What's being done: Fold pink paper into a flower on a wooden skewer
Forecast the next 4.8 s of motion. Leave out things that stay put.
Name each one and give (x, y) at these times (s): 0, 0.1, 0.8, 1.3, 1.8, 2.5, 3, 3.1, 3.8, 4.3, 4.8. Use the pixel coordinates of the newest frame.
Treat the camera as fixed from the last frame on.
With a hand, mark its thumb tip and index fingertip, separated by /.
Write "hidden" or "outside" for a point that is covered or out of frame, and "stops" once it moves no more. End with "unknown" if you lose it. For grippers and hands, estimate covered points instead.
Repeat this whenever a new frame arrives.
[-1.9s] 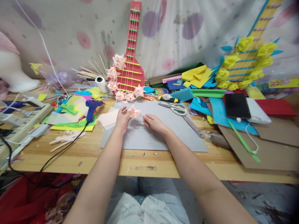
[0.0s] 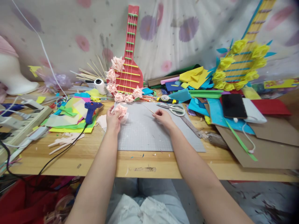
pink paper flower: (121, 112) (123, 112) (140, 104) (144, 106) (141, 105) stops
wooden skewer: (150, 110) (153, 110) (162, 102) (165, 101) (161, 103) (151, 98) (157, 109) (157, 110) (163, 112) stops
pink paper sheet: (102, 121) (102, 121) (102, 121) (102, 121) (118, 116) (114, 116) (115, 115) (117, 114) (138, 120) (135, 120) (133, 122)
left hand: (123, 110)/(115, 106) (125, 110)/(117, 106) (138, 107)/(142, 99) (146, 112)/(145, 99) (118, 121)/(116, 111) (109, 124)/(111, 118) (109, 118)/(109, 115) (111, 117)/(110, 112) (134, 127)/(133, 119) (126, 122)/(127, 119) (126, 120)/(126, 117)
right hand: (152, 114)/(156, 116) (154, 113)/(156, 115) (158, 108)/(159, 111) (160, 108)/(160, 111) (157, 110)/(158, 113) (147, 107)/(146, 107) (161, 113)/(161, 111) (160, 114)/(161, 109) (146, 123)/(144, 117) (144, 124)/(143, 122) (136, 127)/(140, 124)

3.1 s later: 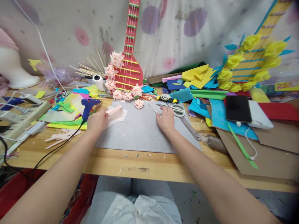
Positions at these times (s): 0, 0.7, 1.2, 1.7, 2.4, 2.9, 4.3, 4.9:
pink paper sheet: (115, 112) (136, 119) (133, 119) (131, 121) (142, 116) (142, 117) (137, 121) (140, 122)
left hand: (108, 115)/(108, 110) (131, 126)/(130, 117) (123, 121)/(125, 117) (123, 119)/(124, 115) (131, 124)/(131, 114) (131, 121)/(130, 118) (130, 123)/(131, 118) (132, 120)/(128, 113)
right hand: (158, 113)/(160, 109) (143, 122)/(141, 117) (141, 123)/(141, 122) (133, 126)/(137, 123) (151, 113)/(150, 115) (156, 111)/(156, 114) (144, 122)/(145, 120) (149, 121)/(150, 116)

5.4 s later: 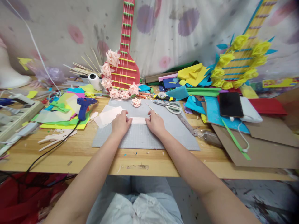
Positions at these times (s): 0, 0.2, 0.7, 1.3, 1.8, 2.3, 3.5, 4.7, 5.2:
pink paper sheet: (138, 120) (139, 120) (139, 120) (138, 121) (143, 120) (136, 108) (141, 113) (140, 113) (136, 111)
left hand: (131, 119)/(128, 113) (132, 118)/(132, 119) (138, 122)/(133, 118) (126, 123)/(130, 116) (137, 122)/(136, 116) (135, 112)/(134, 111) (136, 121)/(139, 117) (135, 119)/(137, 113) (132, 115)/(127, 111)
right hand: (147, 119)/(148, 114) (148, 119)/(147, 114) (140, 121)/(145, 118) (149, 120)/(145, 118) (155, 121)/(149, 115) (147, 120)/(145, 109) (143, 122)/(140, 113) (139, 120)/(139, 112) (142, 122)/(137, 117)

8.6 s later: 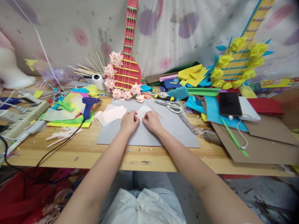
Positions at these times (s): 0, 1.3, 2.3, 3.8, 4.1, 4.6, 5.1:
pink paper sheet: (142, 113) (142, 113) (145, 109) (133, 109) (137, 110) stops
left hand: (138, 119)/(138, 115) (135, 116)/(137, 112) (140, 115)/(139, 106) (136, 118)/(139, 111) (139, 120)/(141, 110) (138, 120)/(139, 111) (138, 115)/(135, 110)
right hand: (143, 118)/(144, 119) (147, 119)/(143, 117) (148, 119)/(143, 117) (151, 118)/(148, 111) (147, 121)/(144, 114) (144, 120)/(144, 118) (144, 117)/(144, 116)

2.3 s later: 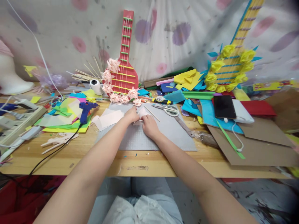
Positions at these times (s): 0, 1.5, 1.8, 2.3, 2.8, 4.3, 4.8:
pink paper sheet: (142, 113) (131, 113) (134, 114) stops
left hand: (138, 119)/(137, 110) (134, 122)/(136, 115) (136, 124)/(138, 115) (135, 124)/(136, 115) (136, 119)/(132, 114) (136, 120)/(136, 120) (137, 121)/(135, 119)
right hand: (145, 123)/(140, 121) (148, 122)/(145, 115) (145, 125)/(141, 118) (142, 124)/(142, 122) stops

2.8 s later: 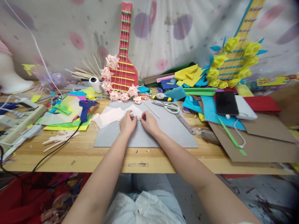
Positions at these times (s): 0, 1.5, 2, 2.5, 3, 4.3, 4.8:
left hand: (136, 117)/(132, 111) (136, 118)/(136, 118) (138, 118)/(135, 116) (133, 117)/(134, 112) (127, 120)/(132, 109) (128, 117)/(136, 109) (131, 117)/(138, 113)
right hand: (142, 119)/(142, 117) (141, 119)/(140, 118) (140, 119)/(140, 118) (141, 119)/(140, 118) (142, 118)/(139, 116) (150, 118)/(148, 112) (150, 119)/(148, 112)

